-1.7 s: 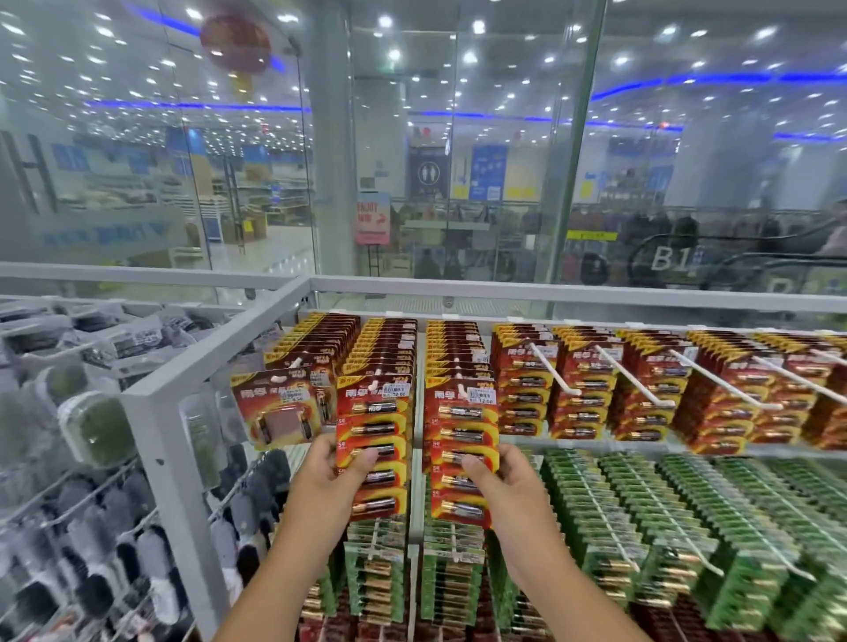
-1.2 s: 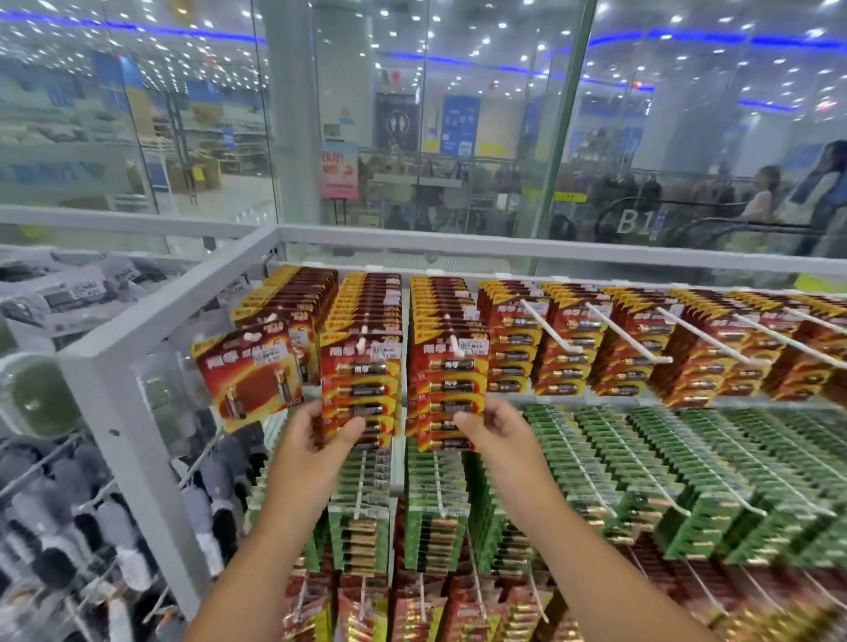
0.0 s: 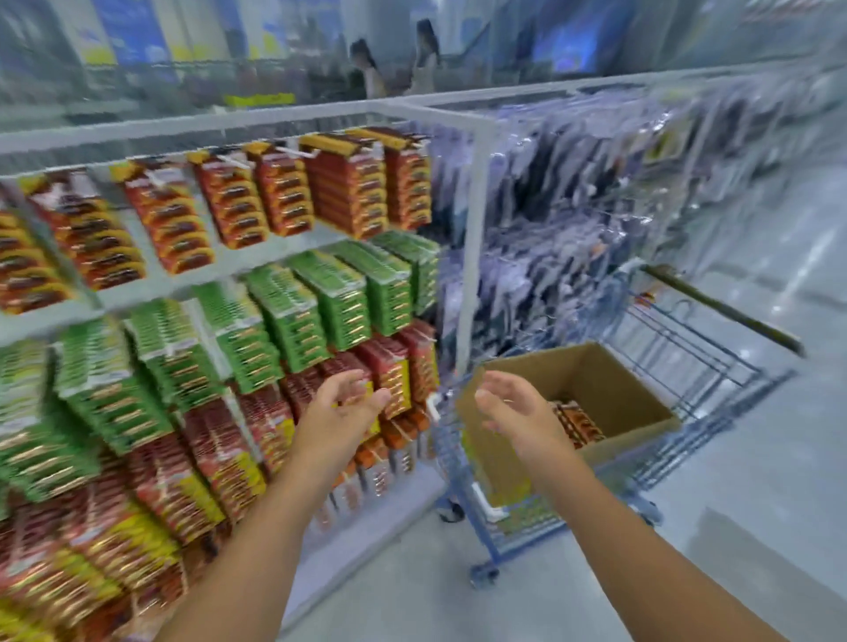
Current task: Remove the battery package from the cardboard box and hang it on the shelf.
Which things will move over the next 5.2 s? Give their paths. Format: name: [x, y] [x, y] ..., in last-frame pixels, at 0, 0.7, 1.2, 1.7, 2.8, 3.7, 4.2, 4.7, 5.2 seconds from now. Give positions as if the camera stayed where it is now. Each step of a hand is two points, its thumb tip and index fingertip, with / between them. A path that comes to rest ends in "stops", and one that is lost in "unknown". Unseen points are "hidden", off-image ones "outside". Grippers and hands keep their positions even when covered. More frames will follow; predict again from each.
red and yellow battery pack: hidden [527, 422] [527, 422] [527, 422] [519, 421] [541, 372] [537, 297] [465, 329] outside
red and yellow battery pack: hidden [561, 425] [561, 425] [561, 425] [552, 424] [579, 358] [570, 278] [490, 283] [182, 359]
left hand: [383, 391]/[369, 375] [518, 327]/[505, 321] [540, 361]/[522, 360] [543, 404]/[530, 408] [524, 422]/[510, 415] [536, 366]/[532, 362] [533, 288]/[526, 287] [445, 315]/[433, 309] outside
right hand: [476, 395]/[480, 379] [583, 338]/[585, 333] [573, 350]/[569, 349] [574, 400]/[574, 401] [548, 426]/[560, 409] [576, 344]/[568, 348] [568, 263]/[557, 268] [479, 260]/[462, 266] [164, 315]/[143, 323]

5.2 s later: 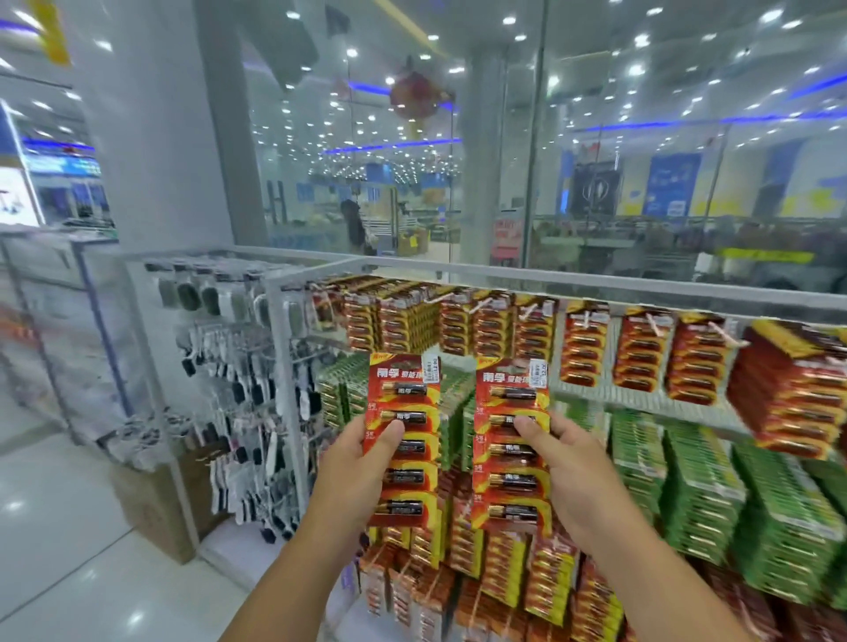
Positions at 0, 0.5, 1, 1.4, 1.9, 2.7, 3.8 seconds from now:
red and yellow battery pack: [404, 439] [398, 360] [416, 338] [419, 340] [437, 326] [450, 326] [450, 326]
red and yellow battery pack: [511, 445] [462, 364] [460, 348] [456, 352] [474, 339] [489, 334] [489, 334]
left hand: [397, 420]/[403, 413] [395, 341]/[401, 341] [416, 324]/[421, 325] [420, 323]/[425, 326] [436, 315]/[438, 320] [445, 338]/[432, 336] outside
right hand: [518, 415]/[508, 412] [468, 342]/[462, 343] [467, 331]/[464, 332] [464, 335]/[461, 337] [479, 324]/[485, 330] [484, 336]/[501, 341] outside

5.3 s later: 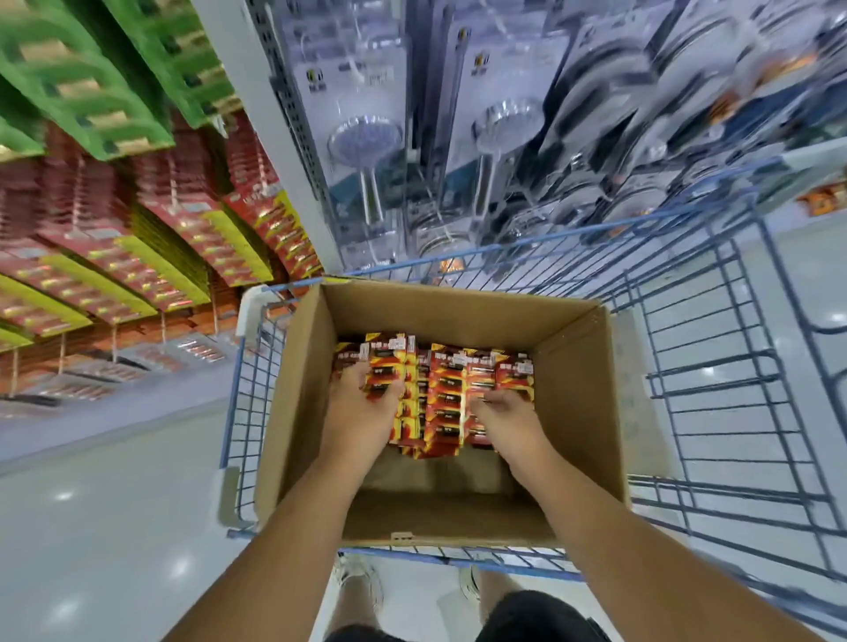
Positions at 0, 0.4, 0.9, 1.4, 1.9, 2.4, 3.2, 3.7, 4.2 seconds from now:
red and yellow battery pack: [393, 387] [393, 387] [390, 389] [409, 409] [366, 369] hidden hidden hidden hidden
red and yellow battery pack: [447, 397] [447, 397] [437, 397] [463, 399] [473, 348] hidden hidden hidden hidden
left hand: [398, 376]/[369, 361] [395, 387]/[363, 377] [408, 399]/[377, 391] [420, 412]/[391, 390] [379, 360]/[359, 343] unknown
right hand: [468, 397]/[480, 392] [435, 391]/[454, 396] [422, 402]/[455, 391] [456, 403]/[468, 387] [469, 337]/[469, 326] unknown

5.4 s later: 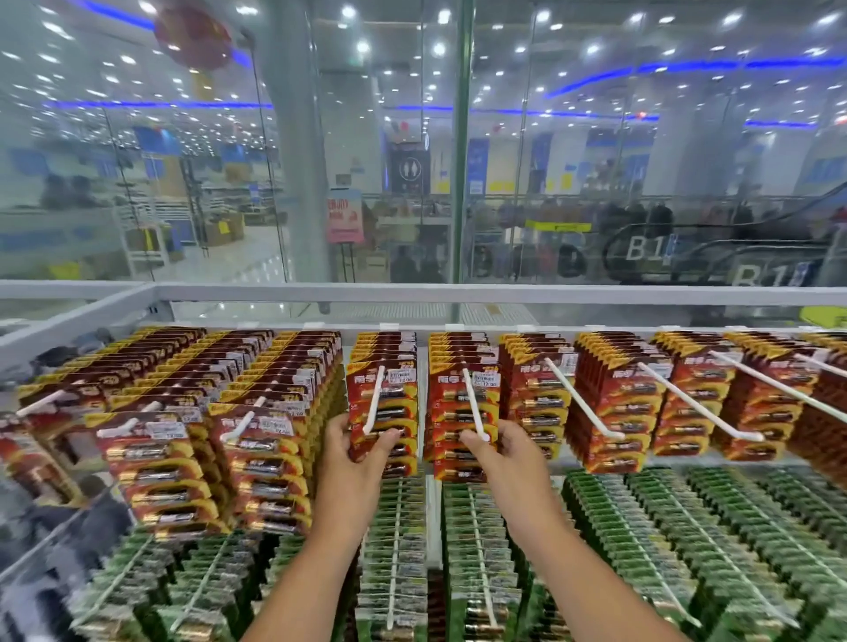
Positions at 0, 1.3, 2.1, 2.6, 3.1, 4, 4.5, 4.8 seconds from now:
red and yellow battery pack: [384, 421] [491, 484] stops
red and yellow battery pack: [464, 424] [573, 474] stops
left hand: [402, 422]/[357, 413] outside unknown
right hand: [465, 422]/[488, 409] outside unknown

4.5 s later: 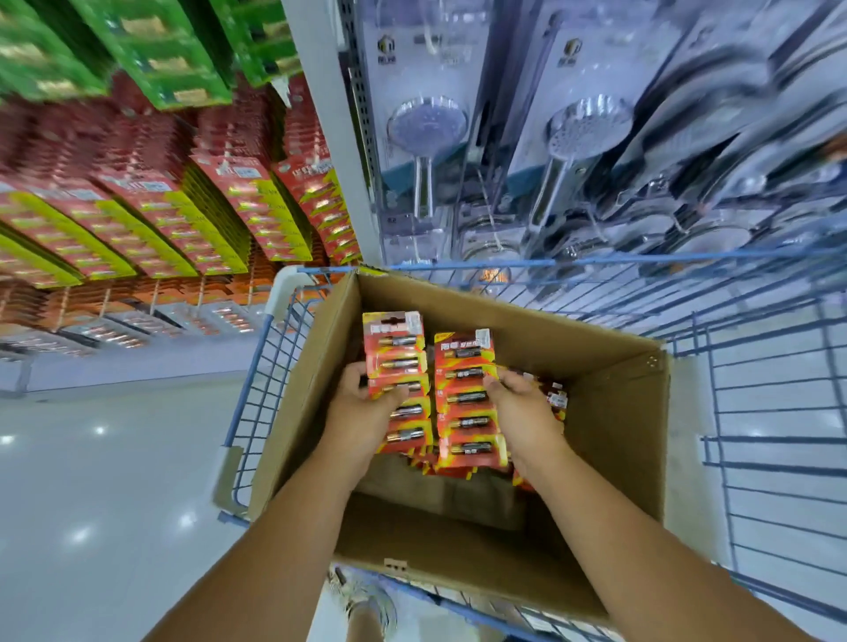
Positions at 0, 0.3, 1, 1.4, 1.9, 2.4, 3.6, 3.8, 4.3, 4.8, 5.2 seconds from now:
red and yellow battery pack: [398, 381] [325, 357] hidden hidden hidden hidden hidden hidden hidden hidden hidden
red and yellow battery pack: [470, 400] [465, 348] hidden hidden hidden hidden hidden hidden outside outside outside
left hand: [404, 385]/[384, 364] [318, 350]/[294, 324] unknown
right hand: [490, 372]/[479, 373] [486, 308]/[462, 311] unknown

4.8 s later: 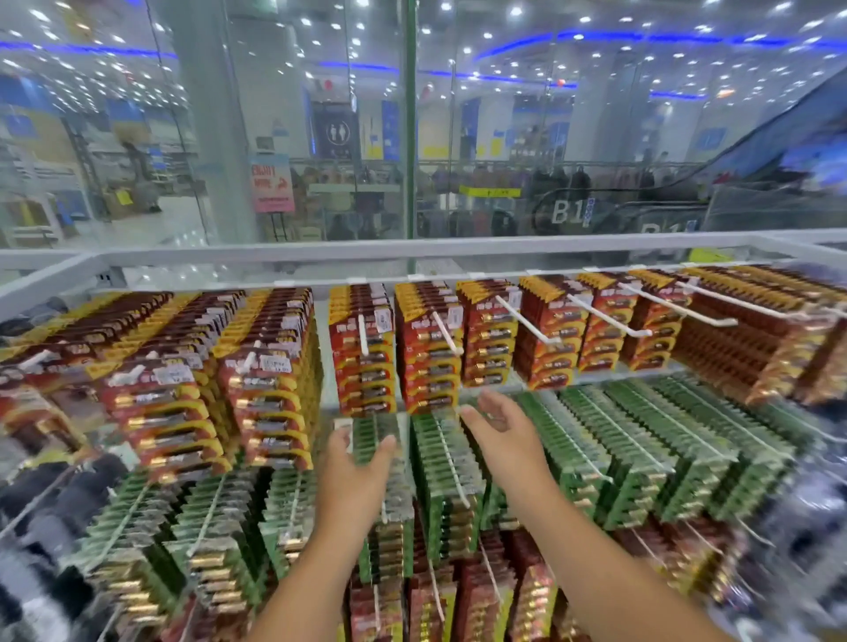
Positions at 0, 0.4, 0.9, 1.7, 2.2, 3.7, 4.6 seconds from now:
left hand: [391, 428]/[347, 418] [533, 487]/[495, 464] outside outside outside outside outside
right hand: [465, 398]/[477, 384] [640, 502]/[647, 484] outside outside outside outside outside

